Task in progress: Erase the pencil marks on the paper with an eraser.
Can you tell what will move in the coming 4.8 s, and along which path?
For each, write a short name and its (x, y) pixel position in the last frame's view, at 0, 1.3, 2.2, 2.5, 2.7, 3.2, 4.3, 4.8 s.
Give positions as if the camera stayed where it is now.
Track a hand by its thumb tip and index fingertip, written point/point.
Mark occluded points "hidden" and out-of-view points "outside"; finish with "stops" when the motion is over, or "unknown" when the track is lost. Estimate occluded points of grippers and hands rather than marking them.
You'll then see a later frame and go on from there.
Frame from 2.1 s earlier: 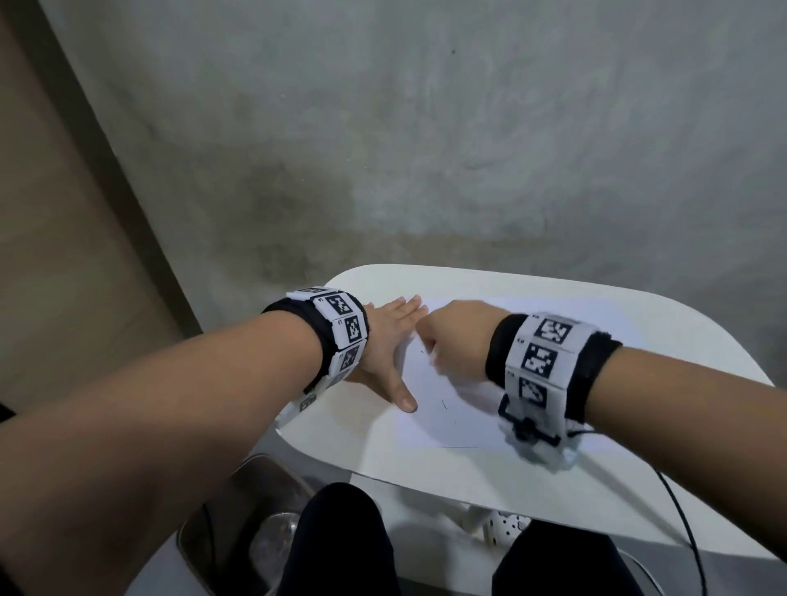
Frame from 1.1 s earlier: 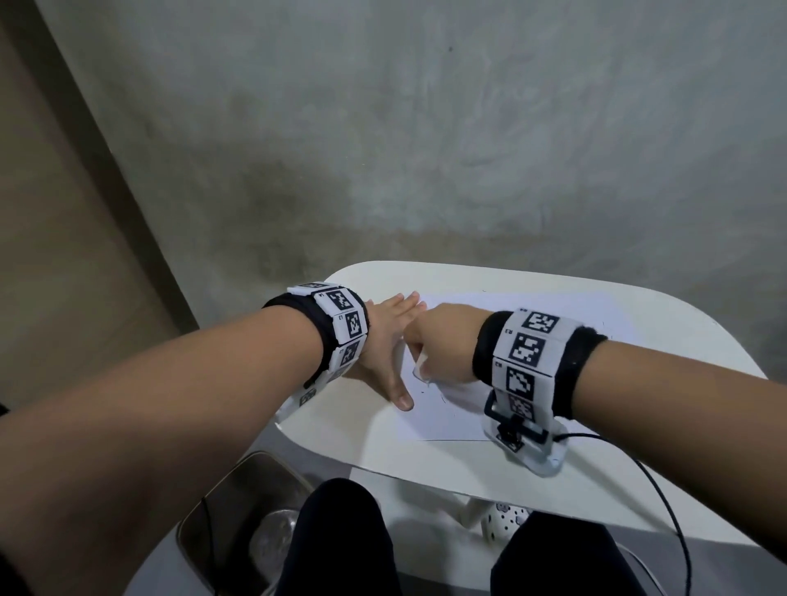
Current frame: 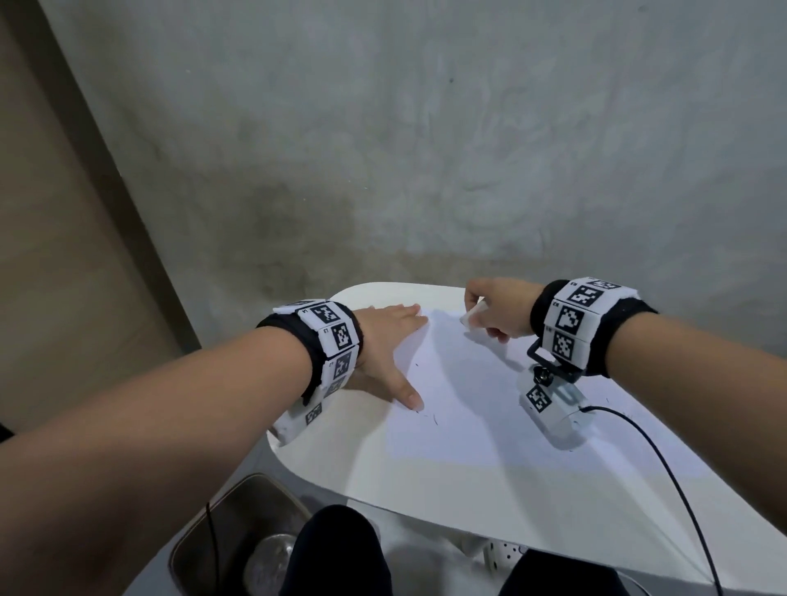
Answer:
white eraser: (475, 313) (449, 322) (434, 355) (427, 358) (422, 359) (453, 323) hidden hidden
right hand: (470, 322)/(473, 318) (450, 322)/(459, 322) (436, 358)/(435, 346) (441, 342)/(447, 344) (432, 355)/(427, 349) (456, 322)/(462, 325) (427, 335)/(428, 331) (427, 342)/(428, 332)

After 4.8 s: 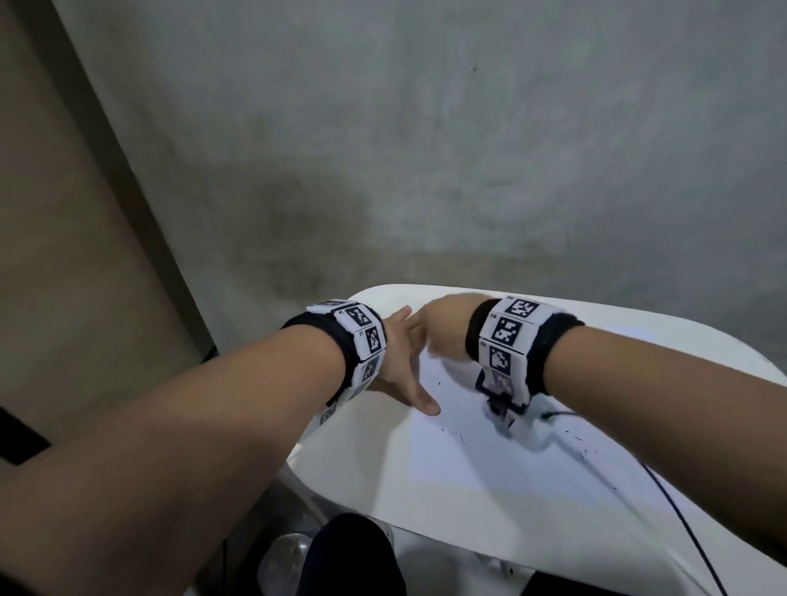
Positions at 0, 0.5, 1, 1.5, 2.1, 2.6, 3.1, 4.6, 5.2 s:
white eraser: hidden hidden hidden hidden (497, 315) (476, 338) (423, 380) (563, 362) (563, 362)
left hand: (431, 412)/(438, 319) (431, 412)/(435, 313) (431, 411)/(433, 315) (431, 412)/(434, 314) (435, 408)/(437, 309) (428, 439)/(445, 333) (431, 438)/(437, 353) (446, 428)/(427, 342) (482, 383)/(434, 317)
right hand: (447, 347)/(447, 337) (466, 337)/(471, 329) (482, 321)/(486, 315) (470, 339)/(479, 333) (500, 319)/(518, 321) (483, 340)/(500, 345) (429, 384)/(419, 370) (555, 361)/(566, 374) (553, 364)/(563, 374)

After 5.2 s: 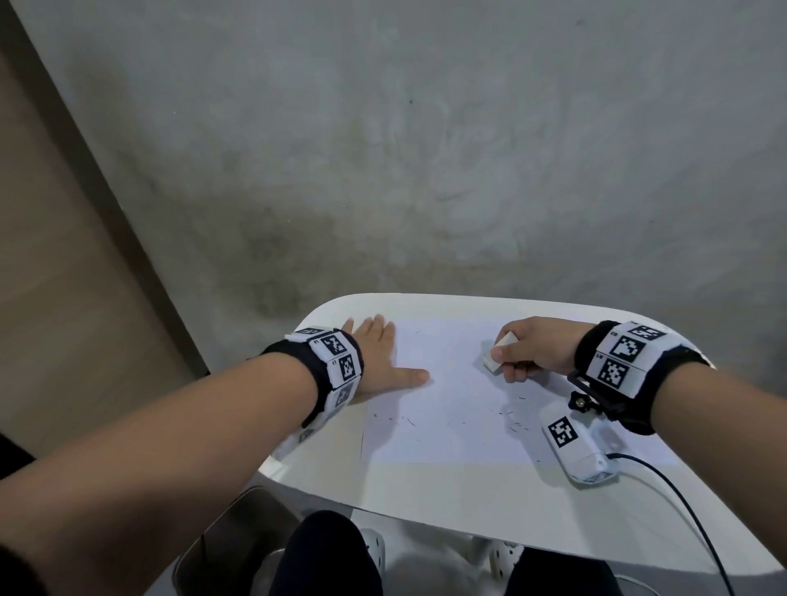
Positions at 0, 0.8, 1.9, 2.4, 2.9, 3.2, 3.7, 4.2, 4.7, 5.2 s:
white eraser: (499, 353) (479, 331) (445, 337) (421, 340) (403, 349) (437, 398) (410, 386) (532, 342) (536, 355) (538, 355)
left hand: (428, 376)/(390, 321) (422, 378)/(406, 303) (401, 393)/(396, 315) (400, 394)/(396, 315) (400, 394)/(399, 315) (399, 391)/(394, 315) (400, 393)/(394, 314) (379, 387)/(380, 309) (496, 449)/(496, 370) (511, 417)/(510, 358)
right hand: (492, 355)/(499, 363) (473, 338)/(477, 342) (445, 336)/(440, 336) (425, 343)/(423, 350) (407, 361)/(413, 362) (438, 411)/(440, 407) (417, 397)/(421, 398) (528, 340)/(531, 356) (532, 353)/(545, 359) (531, 353)/(540, 358)

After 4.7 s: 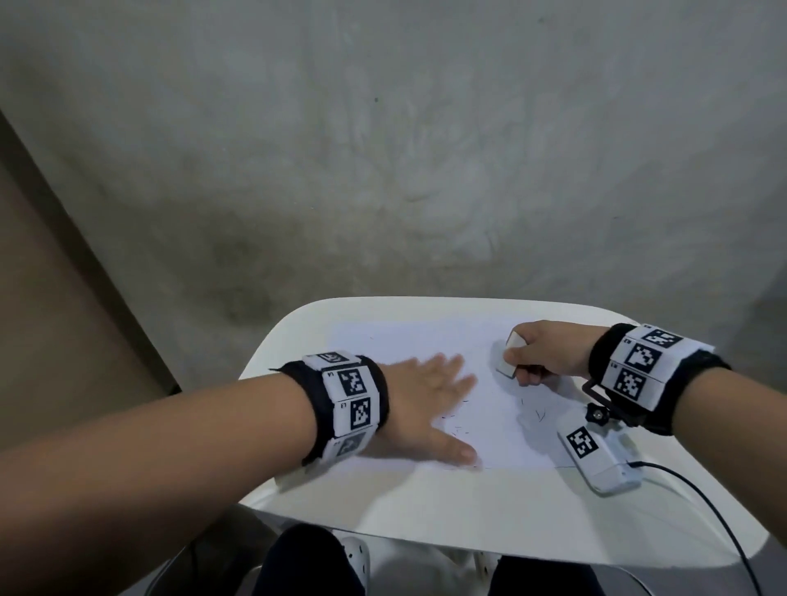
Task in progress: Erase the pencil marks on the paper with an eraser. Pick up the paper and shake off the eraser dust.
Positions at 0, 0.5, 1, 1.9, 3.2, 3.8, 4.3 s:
white sheet of paper: (443, 391) (443, 391) (443, 391) (443, 391) (443, 391) (443, 391) (458, 396)
white eraser: (510, 355) (512, 355) (411, 325) (460, 358) (575, 312) hidden hidden
left hand: (473, 455)/(471, 372) (487, 421)/(484, 359) (400, 419)/(386, 323) (400, 421)/(387, 324) (407, 388)/(387, 322) (355, 353)/(348, 325) (346, 333)/(344, 324)
right hand: (506, 354)/(518, 360) (505, 353)/(514, 358) (421, 326)/(422, 330) (469, 354)/(468, 362) (571, 312)/(571, 321) (546, 341)/(547, 319) (536, 347)/(541, 313)

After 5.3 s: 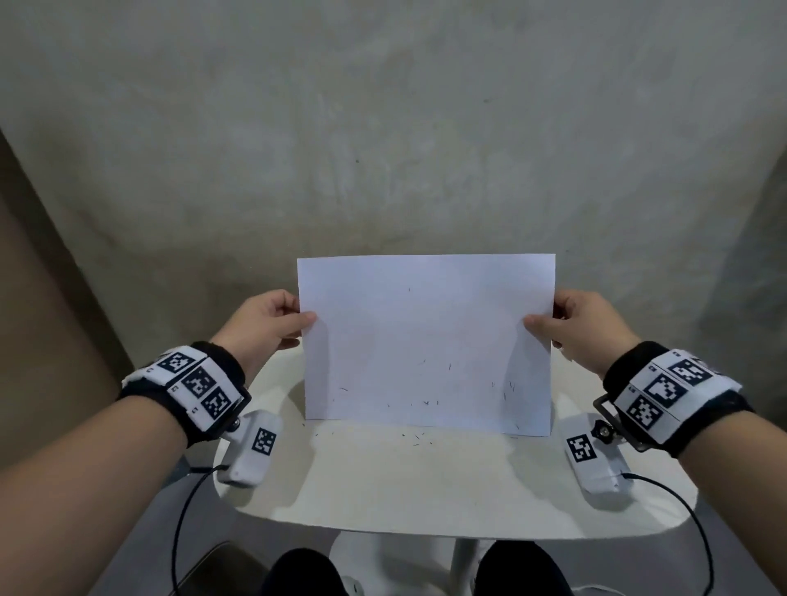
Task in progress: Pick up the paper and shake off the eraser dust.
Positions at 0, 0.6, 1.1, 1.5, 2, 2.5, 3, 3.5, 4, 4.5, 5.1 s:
white sheet of paper: (427, 343) (425, 320) (421, 293) (412, 289) (399, 251) (398, 259) (404, 275) (405, 276) (407, 278) (313, 264) (283, 272)
left hand: (314, 318)/(306, 318) (329, 338)/(334, 320) (324, 332)/(326, 315) (321, 314)/(326, 301) (312, 284)/(326, 276) (318, 287)/(331, 282) (323, 291)/(336, 284) (325, 294)/(338, 287) (329, 298)/(341, 291) (262, 304)/(272, 291) (235, 310)/(241, 308)
right hand: (529, 316)/(523, 312) (541, 317)/(531, 316) (538, 321)/(528, 323) (529, 316)/(516, 316) (427, 358)/(424, 300) (416, 362)/(423, 310) (414, 342)/(414, 277) (404, 339)/(406, 273) (386, 374)/(379, 305) (469, 365)/(489, 344) (416, 436)/(402, 401)

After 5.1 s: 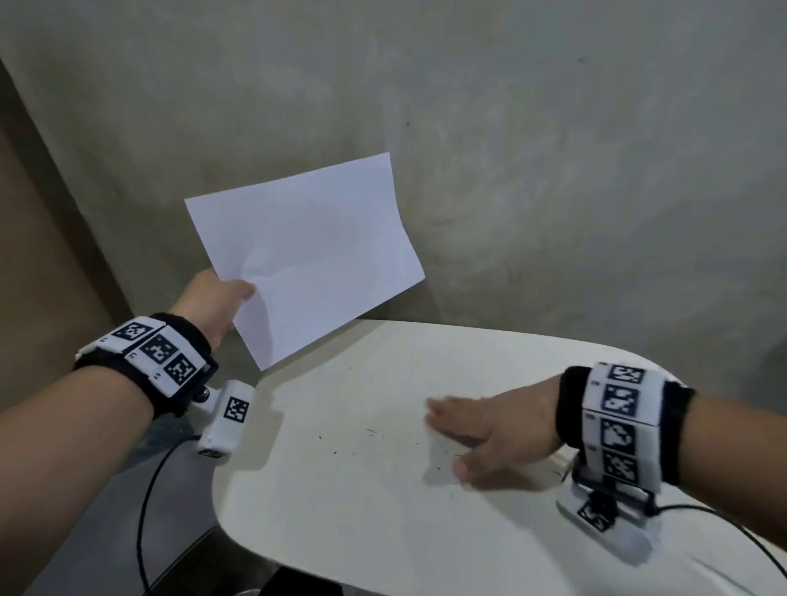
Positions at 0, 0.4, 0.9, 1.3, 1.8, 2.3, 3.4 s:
white sheet of paper: (310, 252) (283, 263) (291, 281) (317, 296) (321, 261) (356, 309) (393, 355)
left hand: (250, 289)/(257, 287) (228, 299)/(231, 297) (228, 310)/(236, 304) (248, 317)/(259, 312) (258, 294)/(268, 283) (281, 329)/(299, 322) (353, 380)/(342, 348)
right hand: (455, 472)/(434, 419) (423, 473)/(404, 425) (377, 437)/(384, 435) (366, 505)/(342, 453) (366, 447)/(355, 389) (375, 490)/(352, 458) (432, 483)/(444, 413)

